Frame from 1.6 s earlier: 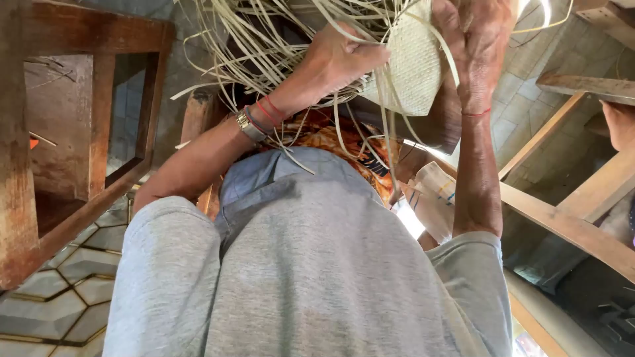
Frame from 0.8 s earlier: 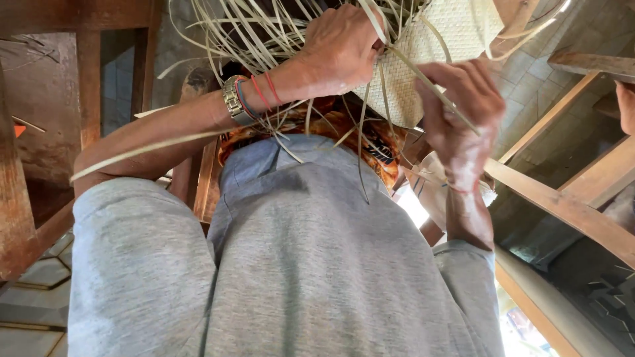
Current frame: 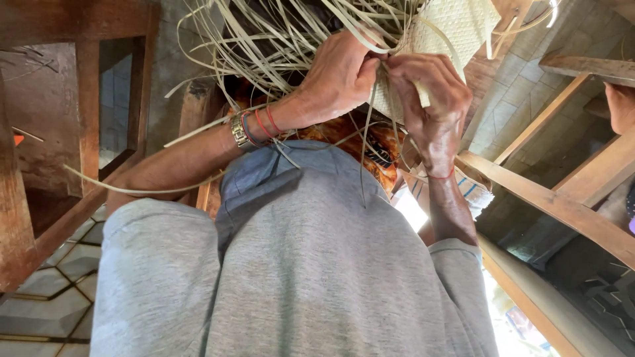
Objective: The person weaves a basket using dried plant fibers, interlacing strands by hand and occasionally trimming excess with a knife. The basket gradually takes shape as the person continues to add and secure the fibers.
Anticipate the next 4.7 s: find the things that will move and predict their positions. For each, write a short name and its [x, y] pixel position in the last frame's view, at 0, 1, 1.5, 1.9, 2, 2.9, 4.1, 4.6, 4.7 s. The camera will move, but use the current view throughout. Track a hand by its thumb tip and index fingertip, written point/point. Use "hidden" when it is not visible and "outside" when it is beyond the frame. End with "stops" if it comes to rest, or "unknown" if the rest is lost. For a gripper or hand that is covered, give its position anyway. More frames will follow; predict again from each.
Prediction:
partly woven straw basket with loose fibers: [422, 42] [425, 50] [436, 41] [441, 38] [441, 37] [445, 25] [432, 45] [440, 33] [441, 32]
knife with pink-purple handle: hidden hidden hidden outside outside [445, 70] [489, 111] [423, 67] [423, 66]
left hand: [376, 62]/[379, 56] [377, 60]/[372, 70] [389, 69]/[386, 67] [391, 66]/[385, 68] [390, 65]/[384, 67] [390, 69]/[391, 65] [388, 58]/[386, 65] [393, 70]/[396, 69] [394, 77]/[386, 80]
right hand: [394, 70]/[392, 71] [384, 160]/[389, 163] outside unknown

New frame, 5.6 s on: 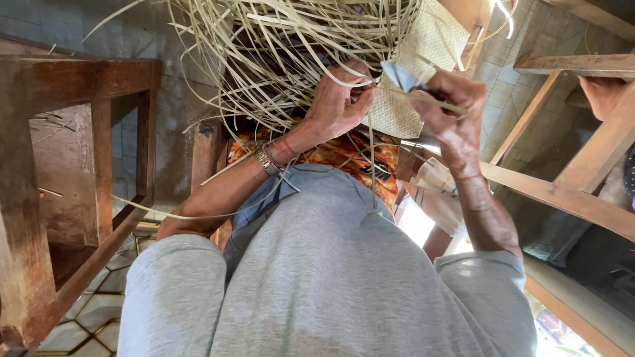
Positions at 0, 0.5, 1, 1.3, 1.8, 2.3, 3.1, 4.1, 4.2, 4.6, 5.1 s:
partly woven straw basket with loose fibers: [409, 60] [406, 73] [411, 50] [412, 48] [417, 60] [407, 62] [400, 63] [406, 53] [406, 53] stops
knife with pink-purple handle: [421, 89] [404, 88] [391, 87] [397, 76] [471, 105] [523, 141] [454, 63] stops
left hand: [375, 88]/[362, 94] [373, 87]/[364, 95] [363, 93]/[365, 95] [373, 90]/[376, 87] [372, 98]/[373, 96] [362, 89]/[363, 88] [360, 85]/[355, 95] [359, 92]/[366, 88] [360, 92]/[365, 87] [360, 82]/[361, 78] [363, 96]/[369, 88]
right hand: [416, 97]/[425, 111] [539, 167]/[544, 182] [378, 97]/[396, 93] [367, 90]/[391, 91] [417, 122]/[430, 137] [493, 151]/[490, 147] [464, 69]/[460, 59] [381, 90]/[378, 87] [375, 89]/[373, 88] [378, 95]/[376, 95] [387, 94]/[381, 91]

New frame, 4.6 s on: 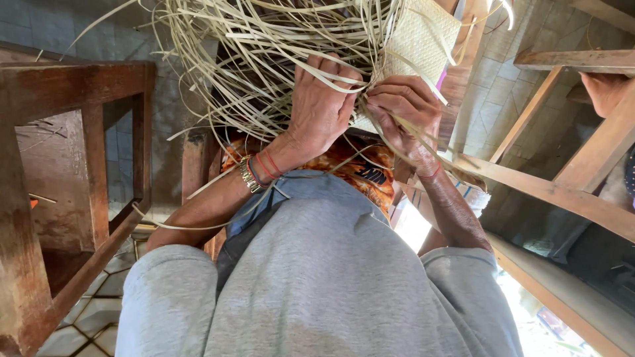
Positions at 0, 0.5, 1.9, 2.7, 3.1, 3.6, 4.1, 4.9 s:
partly woven straw basket with loose fibers: [400, 60] [401, 62] [397, 66] [399, 54] [398, 63] [391, 76] [392, 64] [391, 60]
left hand: [353, 87]/[354, 83] [356, 100]/[362, 92] [358, 94]/[355, 98] [360, 97]/[358, 95] [360, 88]/[356, 94] [355, 99]/[347, 107] [339, 96]/[338, 105] [348, 101]/[353, 96]
right hand: [370, 102]/[368, 101] [379, 101]/[373, 98] [620, 158]/[545, 178] [366, 95]/[366, 90] [411, 144]/[415, 138] [323, 183]/[316, 172] [354, 117]/[358, 106] [356, 91]/[354, 91]

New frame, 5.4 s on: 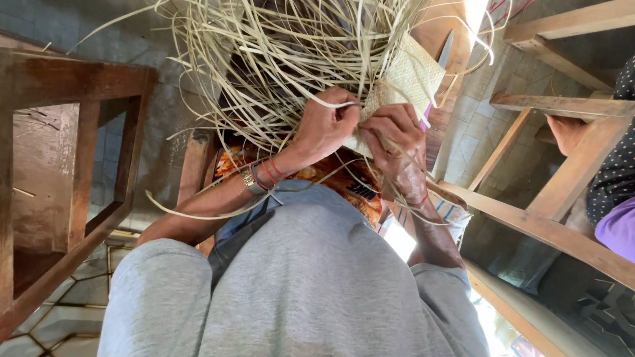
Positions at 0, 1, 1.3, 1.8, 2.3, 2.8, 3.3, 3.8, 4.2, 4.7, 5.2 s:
partly woven straw basket with loose fibers: [395, 84] [396, 89] [398, 94] [402, 85] [395, 97] [387, 109] [394, 97] [395, 93] [397, 96] stops
left hand: [352, 109]/[357, 111] [359, 120]/[357, 122] [360, 113]/[360, 120] [361, 118]/[360, 116] [373, 117]/[359, 124] [353, 127]/[345, 129] [350, 122]/[351, 122] [350, 123]/[355, 125] [356, 124]/[354, 131] [360, 132]/[357, 128] [362, 115]/[368, 116]
right hand: [360, 125]/[362, 127] [380, 103]/[373, 102] [371, 134]/[370, 135] [374, 122]/[370, 114] [333, 176]/[349, 169] [560, 216]/[514, 195] [369, 136]/[370, 127] [361, 122]/[361, 122] [364, 125]/[363, 130] [368, 111]/[370, 112] [372, 129]/[371, 128]

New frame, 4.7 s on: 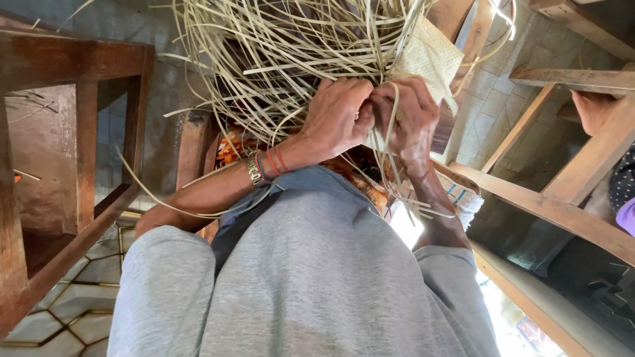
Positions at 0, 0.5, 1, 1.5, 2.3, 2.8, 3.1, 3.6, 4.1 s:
partly woven straw basket with loose fibers: [415, 67] [413, 72] [416, 75] [416, 77] [421, 78] [411, 86] [416, 78] [409, 86] [415, 71]
left hand: [368, 113]/[366, 109] [370, 95]/[377, 96] [371, 97]/[379, 99] [377, 100]/[377, 100] [383, 110]/[389, 107] [371, 111]/[376, 109] [377, 104]/[382, 104] [379, 102]/[377, 105] [377, 98]/[373, 102]
right hand: [377, 90]/[379, 91] [381, 111]/[380, 109] [385, 112]/[389, 113] [386, 116]/[389, 118] [406, 107]/[401, 112] [449, 91]/[436, 91] [390, 111]/[393, 107] [424, 160]/[410, 177] [391, 100]/[386, 94]

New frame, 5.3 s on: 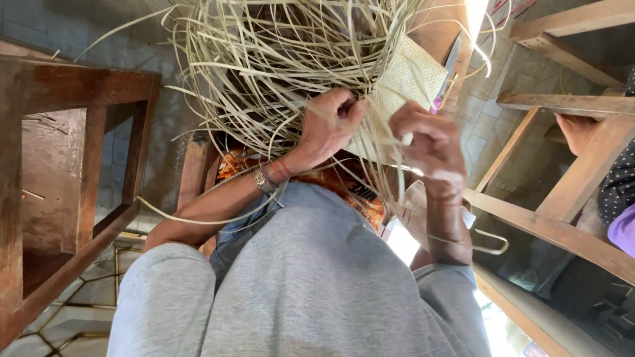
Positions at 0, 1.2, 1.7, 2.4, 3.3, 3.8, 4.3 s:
partly woven straw basket with loose fibers: [395, 89] [387, 95] [389, 92] [390, 92] [399, 105] [404, 98] [394, 100]
left hand: [359, 104]/[356, 113] [341, 112]/[344, 120] [339, 114]/[347, 119] [348, 115]/[354, 119] [362, 122]/[360, 127] [366, 127]/[370, 129] [362, 125]/[363, 126]
right hand: [386, 153]/[389, 147] [351, 142]/[355, 142] [354, 128]/[355, 131] [357, 133]/[358, 132] [370, 137]/[368, 143] [382, 124]/[373, 129] [391, 111]/[386, 106]

